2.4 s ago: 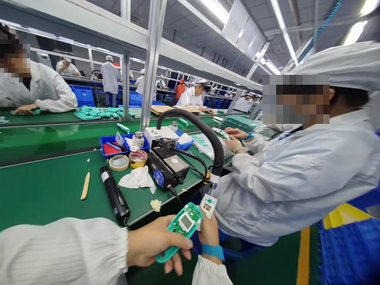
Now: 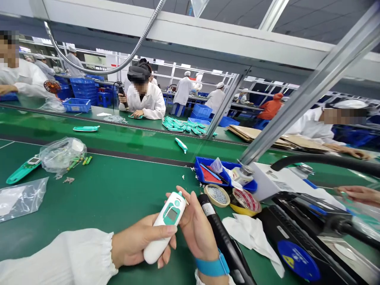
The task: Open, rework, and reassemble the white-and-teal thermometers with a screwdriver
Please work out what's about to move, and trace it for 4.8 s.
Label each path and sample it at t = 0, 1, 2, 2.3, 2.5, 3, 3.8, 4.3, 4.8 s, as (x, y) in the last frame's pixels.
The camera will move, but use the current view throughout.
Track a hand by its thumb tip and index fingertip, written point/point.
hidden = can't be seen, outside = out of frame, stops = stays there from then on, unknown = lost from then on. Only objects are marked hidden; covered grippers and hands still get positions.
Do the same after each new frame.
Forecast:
teal thermometer body with circuit board: (167, 227) (162, 228) (162, 230) (161, 229) (161, 230) (166, 213) (161, 221) (165, 210) (153, 195)
white thermometer front cover: (165, 226) (160, 227) (160, 229) (159, 228) (159, 229) (162, 223) (159, 221) (164, 209) (151, 192)
black electric screwdriver: (224, 240) (224, 240) (224, 240) (224, 240) (224, 240) (224, 240) (224, 240) (227, 243) (274, 258)
left hand: (178, 227)/(175, 227) (173, 232)/(171, 226) (167, 227)/(169, 238) (167, 227)/(172, 237) (168, 227)/(171, 242) (167, 229)/(172, 206) (171, 226)/(167, 220) (173, 228)/(166, 213) (160, 203)/(157, 195)
right hand: (193, 190)/(178, 187) (176, 197)/(172, 190) (178, 205)/(167, 196) (178, 205)/(168, 195) (179, 205)/(169, 195) (172, 206)/(169, 197) (189, 220)/(193, 202) (241, 233)/(213, 223) (250, 238)/(248, 223)

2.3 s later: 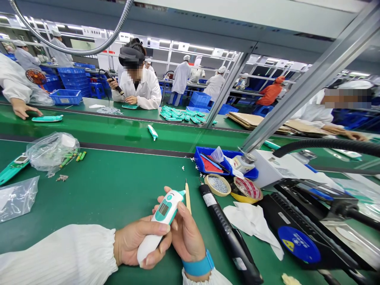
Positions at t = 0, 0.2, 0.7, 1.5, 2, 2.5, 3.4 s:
teal thermometer body with circuit board: (161, 226) (161, 226) (167, 207) (162, 215) (165, 204) (152, 189) (165, 198)
white thermometer front cover: (160, 225) (160, 225) (163, 217) (159, 215) (164, 203) (150, 187) hidden
black electric screwdriver: (229, 233) (229, 233) (229, 233) (229, 233) (229, 232) (283, 249) (279, 181)
left hand: (168, 224)/(174, 233) (169, 225)/(173, 238) (168, 224)/(172, 200) (172, 220)/(167, 214) (174, 223)/(167, 206) (160, 197)/(157, 189) (178, 203)/(176, 203)
right hand: (179, 199)/(167, 189) (180, 200)/(169, 189) (172, 200)/(169, 190) (191, 213)/(195, 194) (244, 222)/(215, 213) (256, 229)/(254, 215) (260, 167)/(270, 168)

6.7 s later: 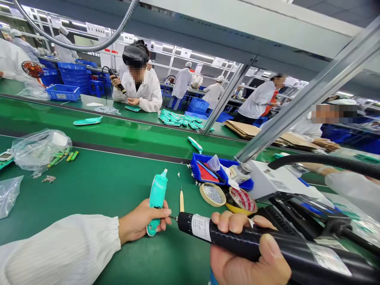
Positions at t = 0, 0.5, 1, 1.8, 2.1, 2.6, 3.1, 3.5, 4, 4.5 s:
teal thermometer body with circuit board: (157, 200) (160, 207) (160, 208) stops
black electric screwdriver: (261, 244) (259, 245) (239, 241) (236, 235) (236, 233) (236, 235) (261, 266) (253, 256) (250, 255) (264, 273)
left hand: (174, 210)/(167, 210) (170, 198)/(169, 211) (165, 189)/(171, 214) (167, 191)/(172, 221) (166, 192)/(173, 222) (166, 194)/(173, 222) (166, 192)/(169, 214) (166, 192)/(170, 215) (168, 193)/(170, 216) (168, 196)/(172, 218)
right hand: (267, 235)/(258, 222) (269, 237)/(258, 224) (246, 236)/(239, 223) (222, 221)/(222, 217) (223, 221)/(223, 202) (219, 220)/(218, 214) (243, 248)/(243, 234) (232, 238)/(236, 228) (229, 238)/(233, 228) (253, 257)/(252, 241)

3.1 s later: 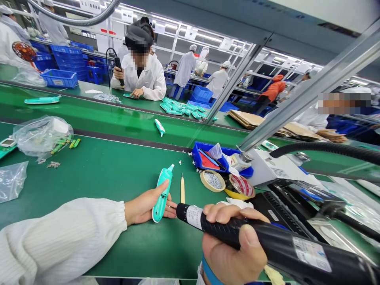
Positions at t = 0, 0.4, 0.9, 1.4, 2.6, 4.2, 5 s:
teal thermometer body with circuit board: (162, 193) (162, 193) (163, 194) (163, 194) (159, 190) (158, 189) (129, 169)
black electric screwdriver: (261, 239) (256, 233) (253, 231) (267, 245) (247, 245) hidden hidden
left hand: (169, 177)/(172, 198) (169, 177)/(172, 198) (170, 178)/(172, 199) (171, 181)/(174, 201) (163, 174)/(167, 194) (164, 176)/(167, 192) (139, 176)/(134, 176)
right hand: (245, 224)/(245, 213) (234, 217)/(238, 208) (231, 216)/(235, 207) (255, 232)/(254, 218) (247, 237)/(238, 218) unknown

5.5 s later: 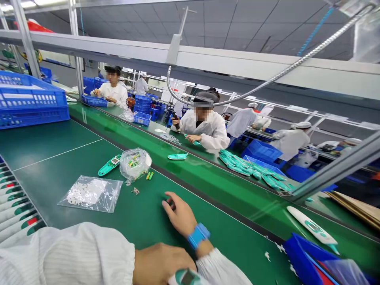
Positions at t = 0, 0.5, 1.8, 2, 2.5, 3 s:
teal thermometer body with circuit board: (185, 281) (182, 248) (208, 227) (209, 228) (211, 229) (214, 233)
white thermometer front cover: (185, 279) (182, 247) hidden hidden hidden hidden
green and yellow battery: (148, 175) hidden (214, 242) (214, 241) (217, 247) hidden
green and yellow battery: (151, 176) hidden (228, 259) (227, 257) (232, 244) hidden
left hand: outside/(196, 284) (187, 262)/(188, 248) (211, 212)/(219, 231) (213, 213)/(219, 231) (221, 220)/(221, 235) (232, 247)/(224, 242)
right hand: (166, 202)/(165, 195) (152, 179)/(155, 176) (209, 242)/(215, 247) (213, 240)/(215, 242) (228, 240)/(222, 233) (213, 246)/(221, 242)

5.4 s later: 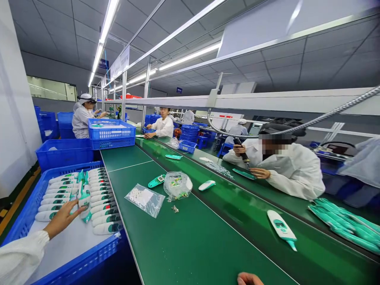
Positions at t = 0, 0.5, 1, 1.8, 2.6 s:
white-and-teal thermometer: hidden (222, 253) outside outside outside
left hand: (88, 206)/(88, 202) (222, 229)/(237, 250) outside outside outside

